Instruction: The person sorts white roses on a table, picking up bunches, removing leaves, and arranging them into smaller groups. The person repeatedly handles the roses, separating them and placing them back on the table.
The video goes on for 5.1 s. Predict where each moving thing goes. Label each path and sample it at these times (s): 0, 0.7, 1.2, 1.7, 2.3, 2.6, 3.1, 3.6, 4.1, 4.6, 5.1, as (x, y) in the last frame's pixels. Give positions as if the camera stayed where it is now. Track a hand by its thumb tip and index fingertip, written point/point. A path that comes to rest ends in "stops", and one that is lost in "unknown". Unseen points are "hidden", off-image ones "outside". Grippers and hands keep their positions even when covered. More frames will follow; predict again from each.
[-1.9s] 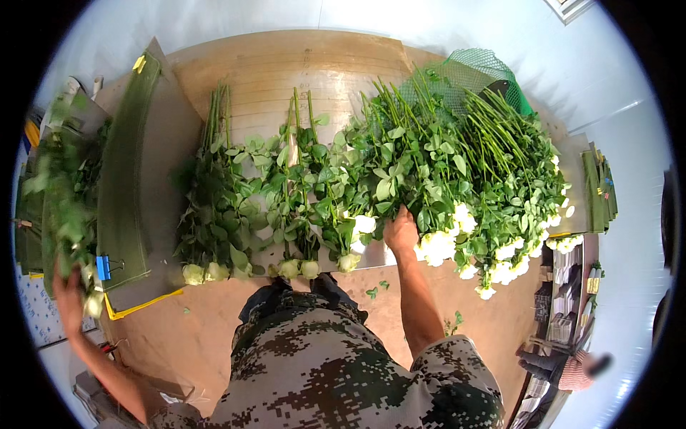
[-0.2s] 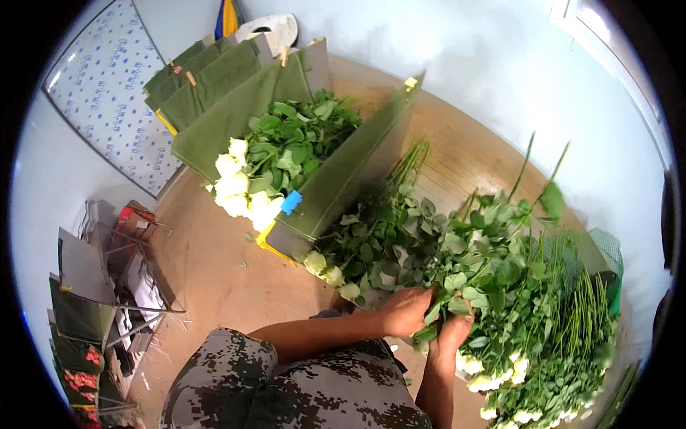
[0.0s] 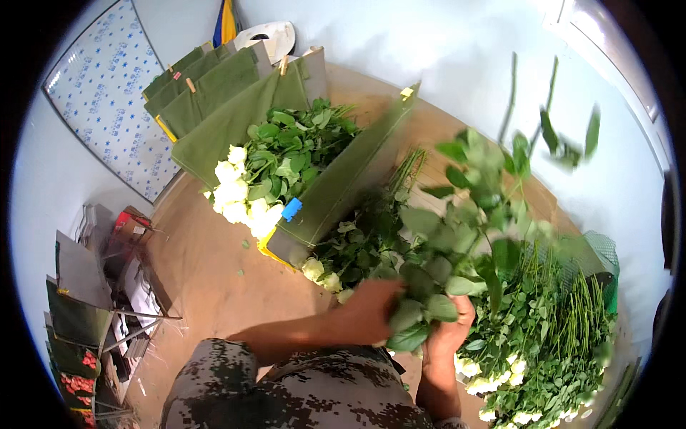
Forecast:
pair of long-stemmed white roses: (469, 231) (278, 138) (278, 138) (278, 138) (278, 138) hidden hidden hidden hidden hidden hidden
small white rose bunch: hidden (508, 320) (506, 318) (461, 272) (434, 273) (440, 275) (437, 276) (447, 279) (393, 236) (369, 236) (369, 236)
long-stemmed white rose bunch: hidden hidden hidden hidden hidden hidden hidden hidden (474, 299) (494, 316) (486, 319)
left hand: (412, 323)/(411, 300) (234, 141)/(236, 122) (259, 241)/(267, 214) (446, 312)/(450, 296) (417, 296)/(419, 292) (415, 289)/(415, 294) (418, 289)/(419, 283) (423, 299)/(429, 296) (402, 250)/(406, 247) (412, 291)/(411, 288) (421, 292)/(413, 293)
right hand: (446, 295)/(438, 287) (487, 335)/(497, 332) (508, 336)/(509, 330) (457, 311)/(460, 305) (476, 320)/(474, 316) (467, 311)/(474, 308) (460, 309)/(458, 307) (444, 301)/(443, 295) (475, 322)/(474, 319) (492, 336)/(489, 335) (490, 335)/(483, 335)

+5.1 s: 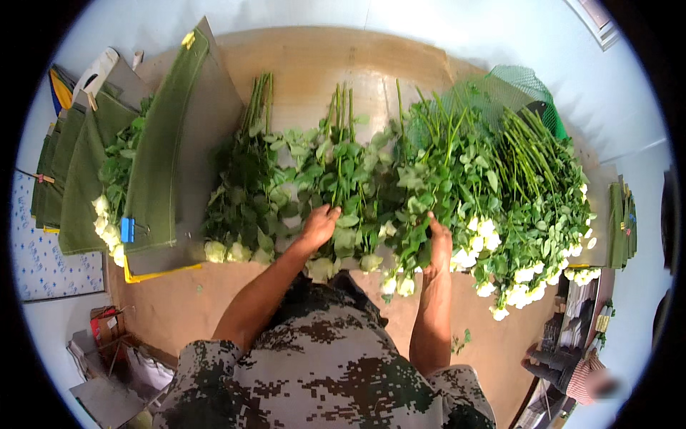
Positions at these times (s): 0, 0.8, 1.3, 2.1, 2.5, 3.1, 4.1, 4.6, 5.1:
long-stemmed white rose bunch: (420, 198) (395, 187) (142, 178) (116, 174) stops
left hand: (337, 208)/(331, 212) (358, 231)/(348, 207) (147, 286)/(145, 265) (59, 296)/(47, 284) (310, 236)/(300, 214) (332, 228)/(306, 206) (323, 215)/(306, 213) (309, 213)/(299, 208) (314, 216)/(302, 213)
right hand: (431, 215)/(423, 219) (400, 207)/(388, 204) (349, 203)/(351, 188) (411, 222)/(417, 216) (356, 226)/(357, 222) (359, 234)/(373, 225) (353, 231)/(357, 230) (357, 231)/(364, 223) (355, 232)/(361, 229)

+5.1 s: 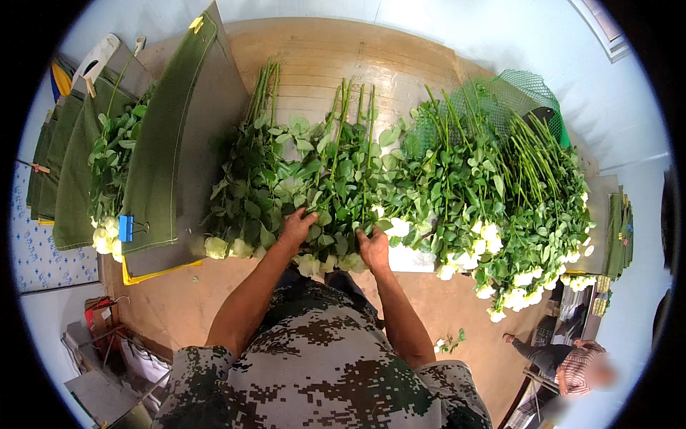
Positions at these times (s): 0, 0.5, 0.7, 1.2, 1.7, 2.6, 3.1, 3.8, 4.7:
large white rose bunch: (341, 184) (342, 183) (342, 183) (341, 179) (304, 147) hidden hidden hidden hidden
left hand: (318, 212)/(305, 208) (318, 212)/(308, 208) (319, 212)/(307, 208) (340, 217)/(332, 216) (267, 258)/(271, 234) (59, 203)/(56, 197) unknown
right hand: (359, 230)/(364, 227) (358, 229)/(355, 229) (355, 230)/(355, 230) (332, 241)/(338, 235) (365, 226)/(361, 221) (361, 259)/(361, 255) (483, 225)/(490, 219) (492, 207)/(496, 203) (443, 215)/(446, 211)

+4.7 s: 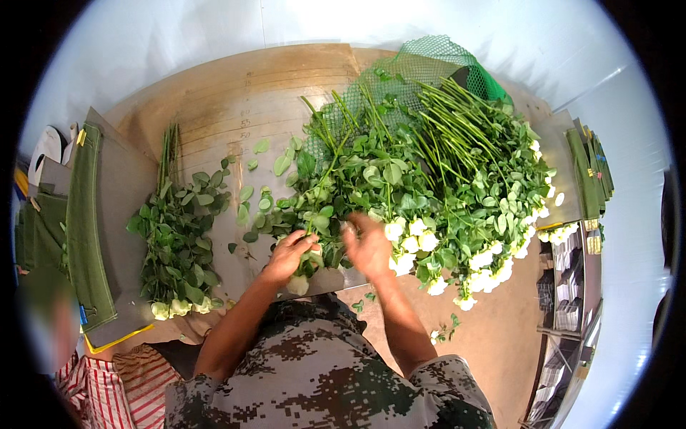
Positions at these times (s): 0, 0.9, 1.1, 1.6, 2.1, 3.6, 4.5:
short-stemmed white rose bunch: (322, 214) (257, 222) (259, 222) (262, 226) (249, 224) stops
left hand: (311, 238)/(315, 235) (251, 259)/(250, 252) (256, 258)/(254, 252) (266, 262)/(256, 251) (254, 256)/(247, 247) (250, 262)/(241, 245) (260, 262)/(232, 245)
right hand: (349, 228)/(354, 222) (265, 266)/(271, 264) (266, 262)/(270, 261) (305, 252)/(304, 245) (317, 227)/(317, 221) (274, 224)/(281, 221) (347, 212)/(352, 208)

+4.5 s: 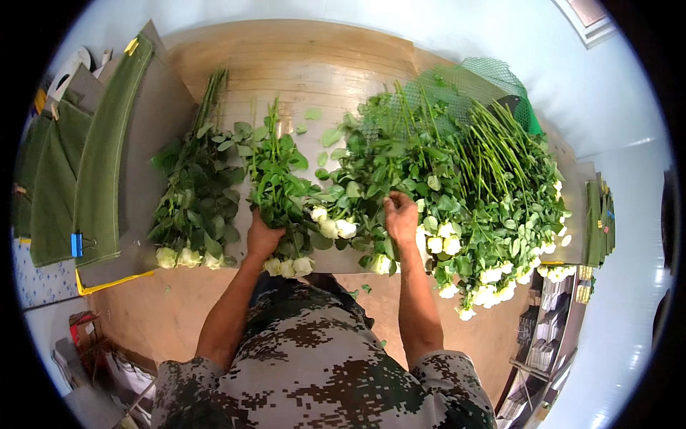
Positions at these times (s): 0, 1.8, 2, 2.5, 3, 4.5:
short-stemmed white rose bunch: (279, 188) (291, 183) (291, 183) (291, 183) (289, 189) (316, 181)
few leafy white roses: (381, 177) (380, 180) (374, 178) (290, 179) (302, 185) (292, 178)
few leafy white roses: hidden (416, 196) (420, 186) (393, 186) (379, 170) (334, 173)
left hand: (282, 229)/(255, 206) (389, 209)/(373, 180) (380, 201)/(371, 187) (303, 203)/(300, 203) (316, 205)/(304, 197) (322, 209)/(310, 205)
right hand: (385, 199)/(389, 196) (419, 221)/(417, 215) (428, 204)/(426, 198) (447, 188)/(460, 182) (373, 179)/(366, 182) (337, 210)/(338, 204)

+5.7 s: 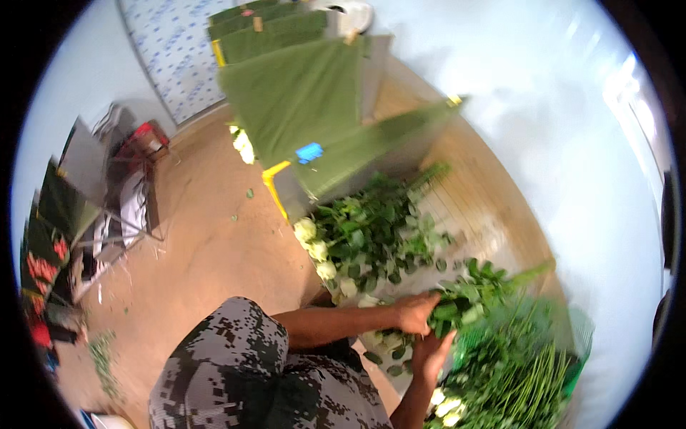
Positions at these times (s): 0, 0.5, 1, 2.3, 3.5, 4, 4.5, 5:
short-stemmed white rose bunch: (472, 295) (194, 103) hidden hidden hidden hidden hidden hidden
loose white rose bunch: hidden hidden (492, 368) (464, 313) (431, 295) (426, 293) (423, 301) (423, 301)
single white rose: hidden hidden (418, 271) (418, 271) (418, 271) (403, 254) (176, 91) hidden
left hand: (428, 332)/(435, 294) (205, 187)/(200, 134) (261, 128)/(263, 116) (415, 316)/(421, 298) (381, 309)/(384, 294) (369, 270)/(368, 259) (185, 93)/(184, 77) (234, 114)/(232, 104)
right hand: (450, 329)/(437, 313) (436, 326)/(432, 314) (417, 361)/(418, 356) (438, 334)/(441, 331) (410, 312)/(417, 315) (417, 317)/(422, 318) (425, 350)/(426, 348) (424, 340)/(428, 339)

